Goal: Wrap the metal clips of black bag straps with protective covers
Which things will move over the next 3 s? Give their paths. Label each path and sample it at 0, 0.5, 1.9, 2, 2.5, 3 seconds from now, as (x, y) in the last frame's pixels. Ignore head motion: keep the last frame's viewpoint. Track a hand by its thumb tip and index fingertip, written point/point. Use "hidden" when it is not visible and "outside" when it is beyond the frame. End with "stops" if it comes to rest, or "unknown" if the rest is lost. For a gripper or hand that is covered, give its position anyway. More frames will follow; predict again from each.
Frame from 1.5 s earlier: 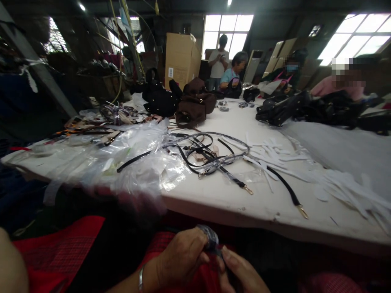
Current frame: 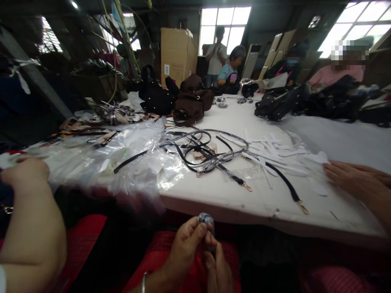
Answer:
black bag strap in clear plastic sleeve: (206, 226) (212, 230) (206, 241) (206, 244) (204, 240) (202, 240)
left hand: (207, 222)/(212, 230) (210, 239)/(216, 240) (199, 220)/(207, 237) (200, 224)/(206, 241) (201, 229)/(206, 238) (197, 228)/(203, 238)

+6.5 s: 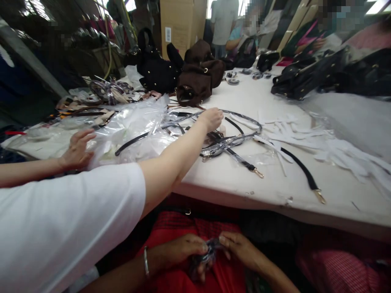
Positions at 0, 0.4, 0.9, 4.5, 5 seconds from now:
black bag strap in clear plastic sleeve: (208, 253) (206, 255) (209, 255) (167, 224) (176, 230)
left hand: (209, 250)/(210, 269) (212, 237)/(215, 259) (212, 242)/(214, 269) (158, 227)/(165, 230) (168, 233)/(174, 242)
right hand: (219, 236)/(227, 253) (221, 242)/(224, 256) (227, 238)/(238, 248) unknown

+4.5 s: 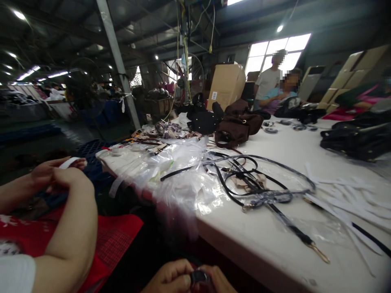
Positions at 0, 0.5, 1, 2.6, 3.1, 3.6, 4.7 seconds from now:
black bag strap in clear plastic sleeve: (199, 278) outside outside (215, 273) (219, 269) outside (227, 280)
left hand: (192, 278)/(194, 287) outside outside (214, 265)/(221, 278) (224, 270)/(231, 269) unknown

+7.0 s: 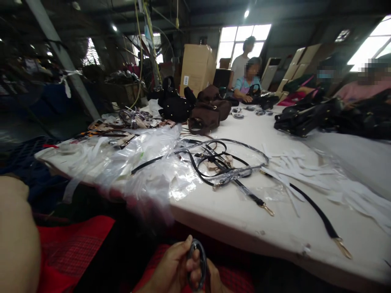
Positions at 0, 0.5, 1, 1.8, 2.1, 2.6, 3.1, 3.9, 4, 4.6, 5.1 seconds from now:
black bag strap in clear plastic sleeve: (198, 260) (192, 246) (202, 259) (199, 265) (198, 259) (201, 254) (204, 252) (204, 280) (203, 277) (198, 273) (197, 255)
left hand: (192, 233)/(196, 258) (185, 228)/(196, 244) (199, 274)/(202, 278) (196, 251)/(198, 281) (195, 233)/(200, 259) (192, 232)/(204, 246) (205, 269)/(208, 267) (200, 274)/outside (198, 266)/(199, 292) (193, 242)/(198, 267) (189, 232)/(200, 246)

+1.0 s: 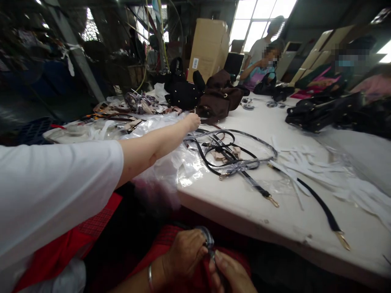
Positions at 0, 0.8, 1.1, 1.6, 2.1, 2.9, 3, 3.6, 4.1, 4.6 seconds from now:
black bag strap in clear plastic sleeve: (208, 240) (206, 244) (206, 239) (208, 235) (211, 234) (209, 258) (209, 255) (205, 251) (204, 236) (210, 226)
left hand: (206, 252)/(208, 256) (205, 233)/(206, 258) (204, 217)/(209, 240) (201, 216)/(212, 229) (212, 248)/(215, 247) (207, 253)/(202, 273) (206, 246)/(205, 268) (200, 225)/(206, 246) (197, 216)/(208, 229) (212, 233)/(217, 238)

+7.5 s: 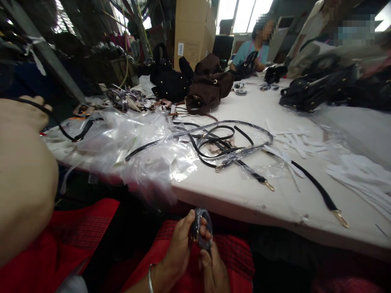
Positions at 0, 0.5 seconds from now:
left hand: (192, 211)/(204, 222) (208, 228)/(210, 231)
right hand: (204, 249)/(201, 233) (203, 253)/(195, 267)

